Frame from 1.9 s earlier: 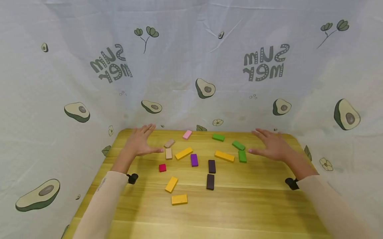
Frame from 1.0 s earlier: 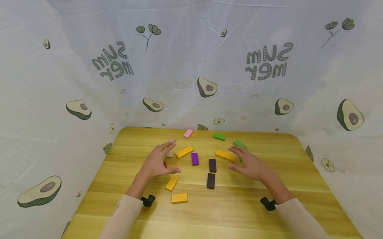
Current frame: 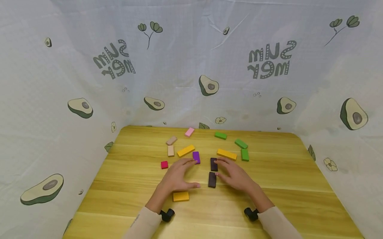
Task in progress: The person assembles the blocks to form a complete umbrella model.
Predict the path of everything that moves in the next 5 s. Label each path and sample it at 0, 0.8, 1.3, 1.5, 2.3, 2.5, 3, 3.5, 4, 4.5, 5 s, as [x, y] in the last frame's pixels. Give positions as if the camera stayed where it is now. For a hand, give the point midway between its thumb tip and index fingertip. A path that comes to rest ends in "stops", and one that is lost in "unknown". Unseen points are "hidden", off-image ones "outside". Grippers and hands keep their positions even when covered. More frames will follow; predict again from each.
dark brown block: [212, 179] [212, 179] [212, 179] [213, 179] [208, 186] [207, 189] [206, 194] stops
dark brown block: [214, 164] [214, 164] [214, 164] [214, 164] [214, 164] [214, 164] [214, 164] [214, 164] [213, 165] [213, 168] [208, 175]
left hand: [205, 174] [217, 180] [218, 180] [219, 180] [215, 188] [214, 191] [213, 196] stops

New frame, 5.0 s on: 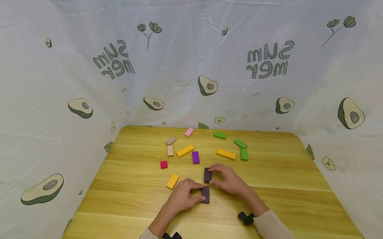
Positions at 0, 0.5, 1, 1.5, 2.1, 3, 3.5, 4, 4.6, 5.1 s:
purple block: [196, 157] [196, 157] [196, 157] [196, 157] [196, 157] [196, 157] [196, 157] [196, 157] [196, 158] [202, 163]
left hand: [212, 194] [212, 194] [212, 194] [212, 193] [213, 193] [208, 180] [201, 157] [205, 158] [205, 159] [211, 165]

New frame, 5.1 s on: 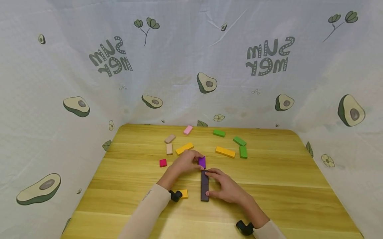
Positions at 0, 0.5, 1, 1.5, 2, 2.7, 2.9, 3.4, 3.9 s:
left hand: [210, 164] [213, 166] [213, 166] [213, 171] [212, 179] stops
right hand: [212, 184] [212, 184] [212, 184] [212, 184] [213, 183] [213, 181] [216, 175] [229, 155] [231, 152]

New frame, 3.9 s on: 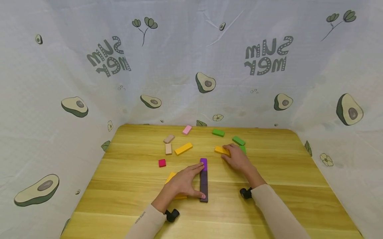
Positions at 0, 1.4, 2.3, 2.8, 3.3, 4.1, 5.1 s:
long yellow block: [224, 151] [213, 157] stops
right hand: [230, 151] [217, 157] [217, 158] [217, 158] [217, 163] [213, 168] [213, 168]

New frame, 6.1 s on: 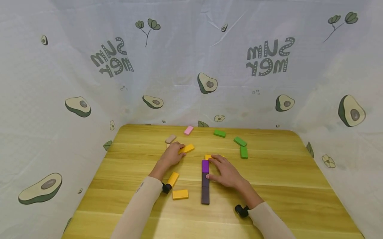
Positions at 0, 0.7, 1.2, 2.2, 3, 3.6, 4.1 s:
long yellow block: [186, 149] [192, 153] [196, 156] stops
left hand: [193, 150] [199, 154] [204, 156] [204, 158] [210, 165] [215, 171] [215, 171]

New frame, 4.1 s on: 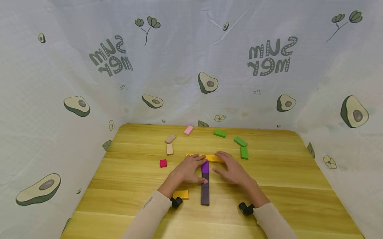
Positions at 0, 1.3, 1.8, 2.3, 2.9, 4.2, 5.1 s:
green block: [244, 153] [243, 154] [240, 155] [231, 154] [228, 155] stops
right hand: [221, 162] [251, 157] [247, 157] [238, 157] [235, 157] [240, 150] [249, 144]

